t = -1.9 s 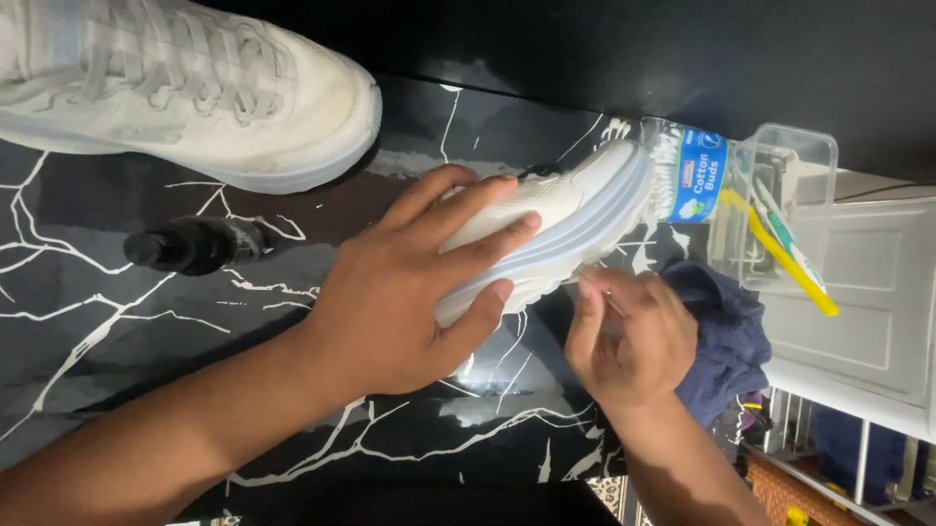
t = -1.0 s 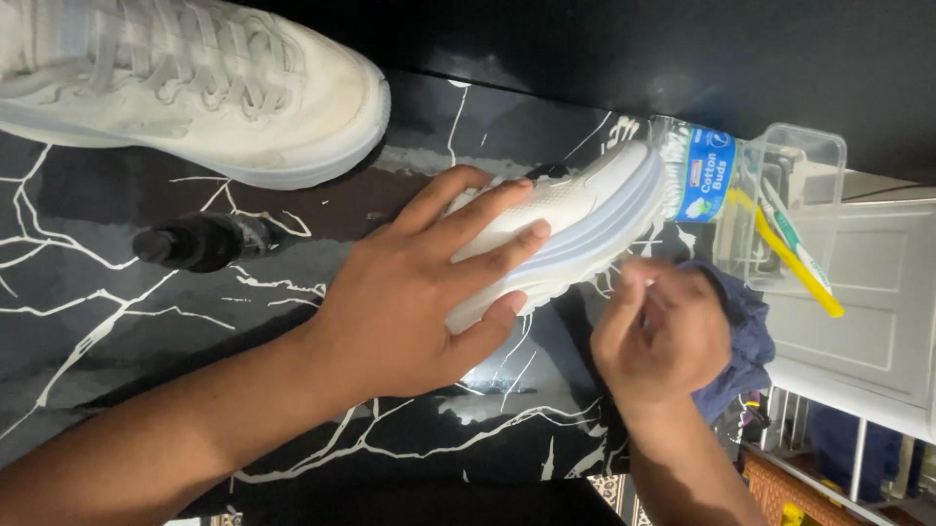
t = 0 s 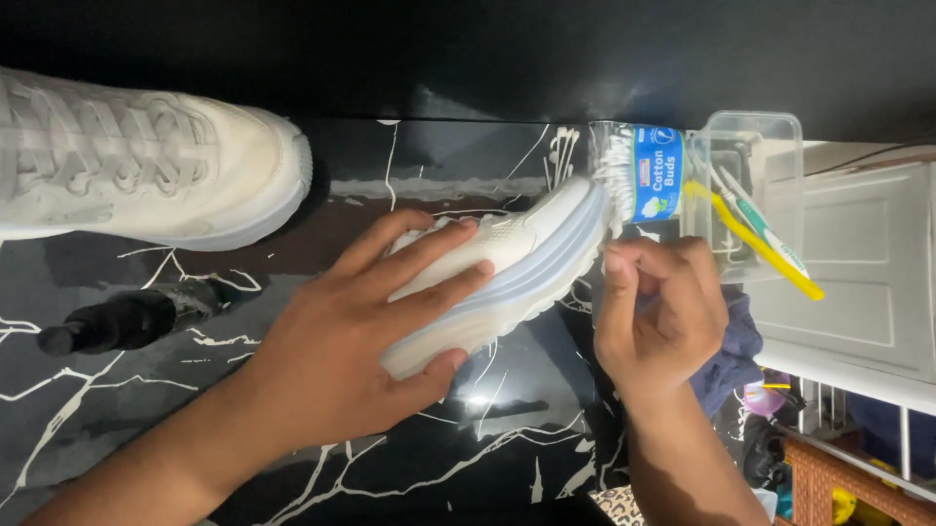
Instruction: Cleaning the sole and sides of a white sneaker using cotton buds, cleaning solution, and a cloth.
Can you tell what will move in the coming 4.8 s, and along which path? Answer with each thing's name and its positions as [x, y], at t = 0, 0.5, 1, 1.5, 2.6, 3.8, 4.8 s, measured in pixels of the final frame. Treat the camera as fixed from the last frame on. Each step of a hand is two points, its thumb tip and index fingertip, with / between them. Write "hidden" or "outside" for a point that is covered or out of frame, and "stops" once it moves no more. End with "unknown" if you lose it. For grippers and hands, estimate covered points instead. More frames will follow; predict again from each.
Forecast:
white sneaker with pale blue sole: [480, 281] [479, 282] [478, 284] [476, 283] [480, 284] [448, 335] [447, 334]
cotton bud: [632, 263] [631, 261] [625, 276] [618, 292] hidden [615, 275] [598, 302]
left hand: [459, 346]/[486, 274] [460, 350]/[484, 278] [458, 349]/[483, 278] [457, 349]/[481, 279] [460, 351]/[488, 281] [419, 431]/[478, 313] [469, 404]/[478, 309]
right hand: [617, 255]/[613, 246] [627, 255]/[621, 255] [608, 273]/[599, 270] [596, 277]/[596, 273] [596, 300]/[589, 295] [604, 265]/[596, 276] [589, 294]/[584, 287]

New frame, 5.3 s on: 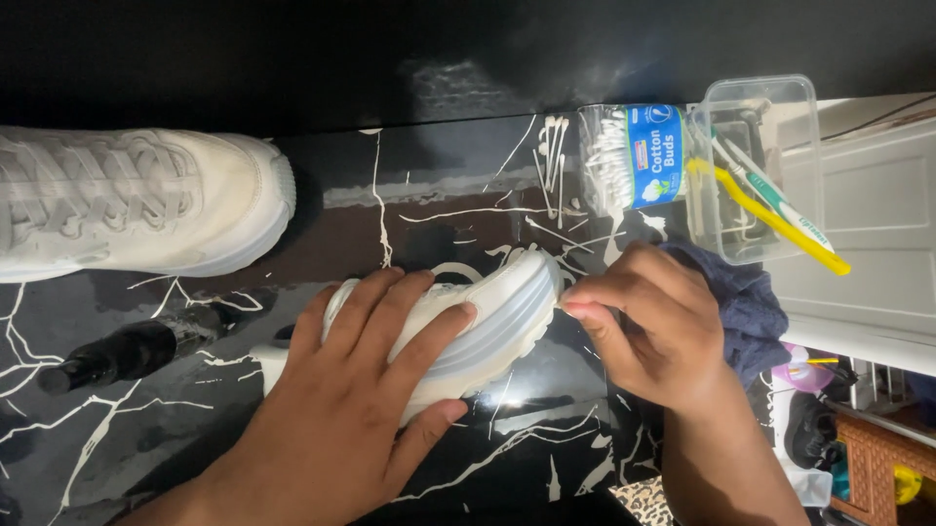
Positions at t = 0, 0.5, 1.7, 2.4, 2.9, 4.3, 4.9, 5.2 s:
cotton bud: [579, 308] [574, 292] [598, 267] [576, 298] hidden [582, 281] [587, 270] [577, 286]
right hand: [573, 306]/[570, 295] [572, 294]/[574, 282] [574, 249]/[577, 251] [568, 296]/[570, 293] [554, 334]/[548, 337] [585, 282]/[576, 283] [576, 266]/[572, 261] [576, 284]/[578, 286]

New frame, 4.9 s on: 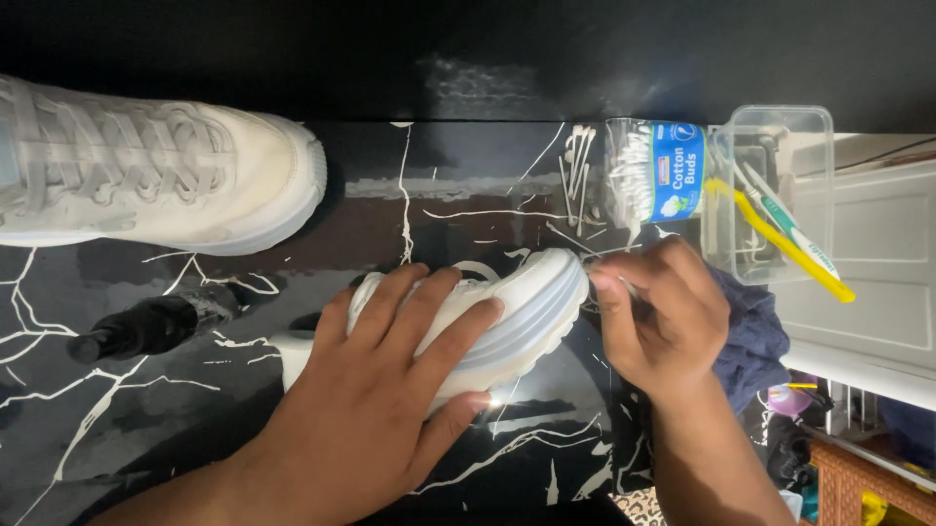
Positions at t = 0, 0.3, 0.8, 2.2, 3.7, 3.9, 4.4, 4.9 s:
cotton bud: [614, 279] [603, 294] [583, 329] hidden [586, 337] [592, 316] [606, 263] [635, 262]
right hand: [604, 274]/[599, 269] [603, 292]/[604, 294] [583, 328]/[584, 317] [587, 319]/[588, 303] [594, 331]/[588, 339] [597, 298]/[591, 300] [626, 269]/[608, 251] [629, 266]/[661, 244]

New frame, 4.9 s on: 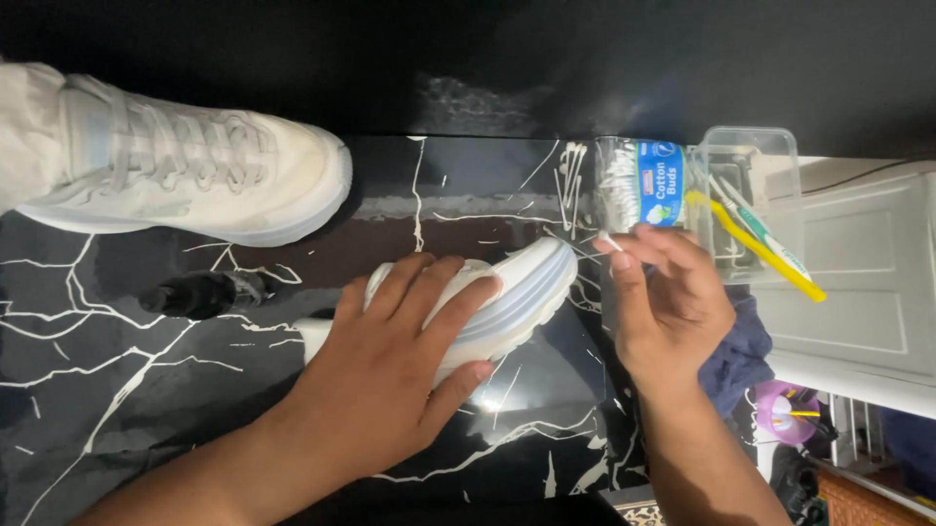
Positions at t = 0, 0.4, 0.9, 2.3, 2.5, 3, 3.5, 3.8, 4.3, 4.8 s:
white sneaker with pale blue sole: [461, 314] [461, 313] [463, 311] [462, 310] [460, 305] [464, 308] [485, 326] [528, 287] [476, 255] [463, 250]
cotton bud: [619, 247] [641, 239] [633, 241] [605, 269] [603, 271] [617, 269] [620, 235] [614, 238] [557, 261] [575, 249]
left hand: [486, 368]/[487, 287] [486, 367]/[488, 285] [486, 365]/[488, 284] [488, 368]/[491, 284] [486, 363]/[491, 280] [487, 366]/[491, 283] [518, 391]/[548, 362] [522, 350]/[551, 334] [446, 256]/[440, 234] [471, 300]/[445, 217]
right hand: [615, 252]/[640, 230] [647, 248]/[677, 189] [643, 242]/[656, 206] [594, 262]/[583, 264] [592, 263]/[580, 266] [604, 255]/[589, 259] [609, 234]/[606, 240] [608, 236]/[604, 238] [553, 261]/[552, 259] [583, 237]/[577, 253]

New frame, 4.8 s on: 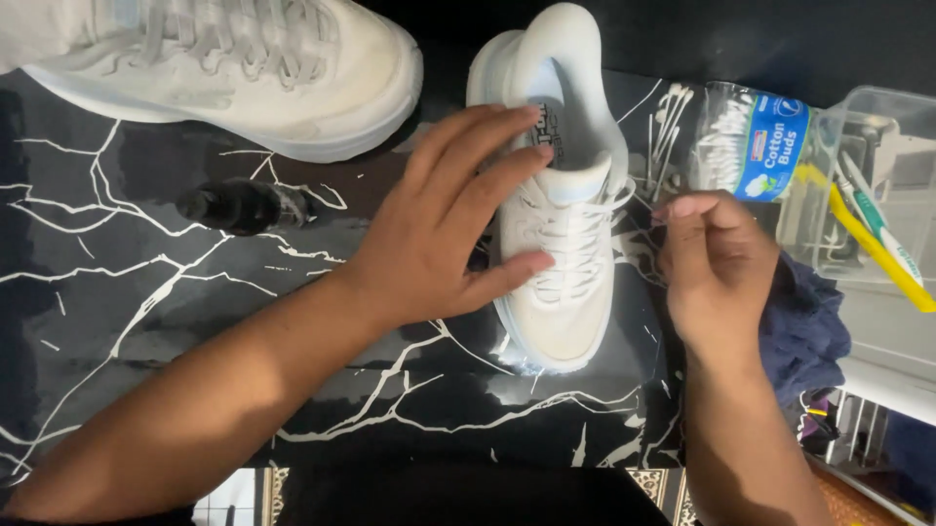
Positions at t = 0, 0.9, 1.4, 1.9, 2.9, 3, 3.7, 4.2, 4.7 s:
white sneaker with pale blue sole: [556, 197] [540, 218] [546, 218] [538, 223] [562, 288] [559, 284] [565, 290] [572, 289] [579, 261]
cotton bud: [667, 215] hidden hidden hidden [776, 207] [769, 210] [788, 216] [794, 218] [757, 209]
left hand: [553, 259]/[543, 154] [535, 263]/[464, 174] [537, 261]/[495, 136] [541, 268]/[482, 123] [527, 304]/[571, 167] [519, 302]/[565, 170] [546, 289]/[566, 187] [555, 290]/[576, 188] [581, 326]/[549, 186]
right hand: [680, 202]/[667, 220] [698, 212]/[643, 251] [681, 240]/[652, 280] [697, 270]/[654, 298] [717, 261]/[725, 217] [708, 268]/[727, 221] [716, 285]/[741, 235] [719, 277]/[742, 249] [663, 232]/[725, 237]

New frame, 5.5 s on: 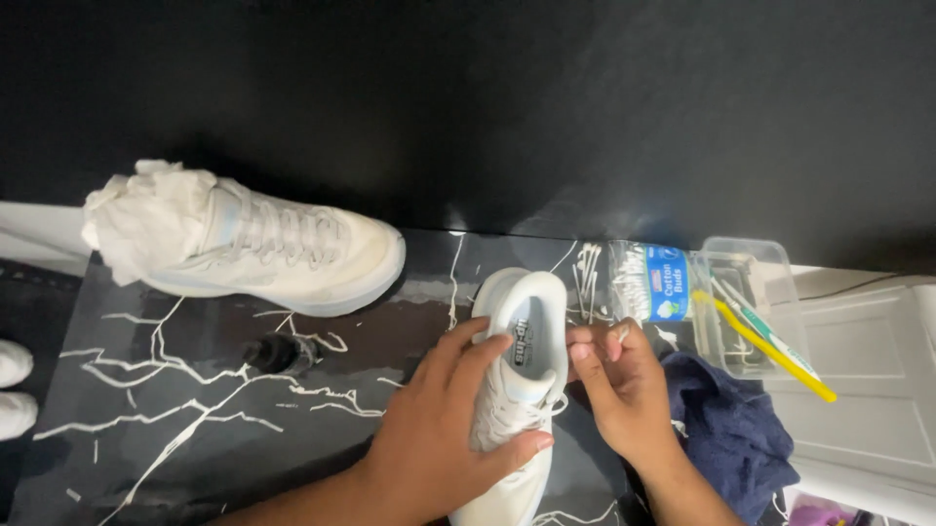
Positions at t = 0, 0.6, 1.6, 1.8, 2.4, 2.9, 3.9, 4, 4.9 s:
white sneaker with pale blue sole: [515, 400] [498, 413] [509, 403] [508, 404] [505, 404] [501, 408] [500, 399] stops
cotton bud: [622, 336] [620, 333] [596, 311] hidden hidden hidden hidden hidden hidden
white and green toothbrush: [760, 327] [760, 327] [760, 327] [760, 327] [760, 327] [750, 308] [768, 375] [768, 376] [758, 437]
left hand: [541, 444]/[503, 338] [511, 427]/[495, 342] [517, 409]/[503, 339] stops
right hand: [583, 350]/[612, 363] [608, 341]/[586, 346] [590, 327]/[601, 301] [594, 318]/[604, 301] [795, 341]/[785, 339] [758, 310]/[764, 324] [780, 389]/[784, 389] [781, 390]/[778, 379] [774, 474]/[775, 455]

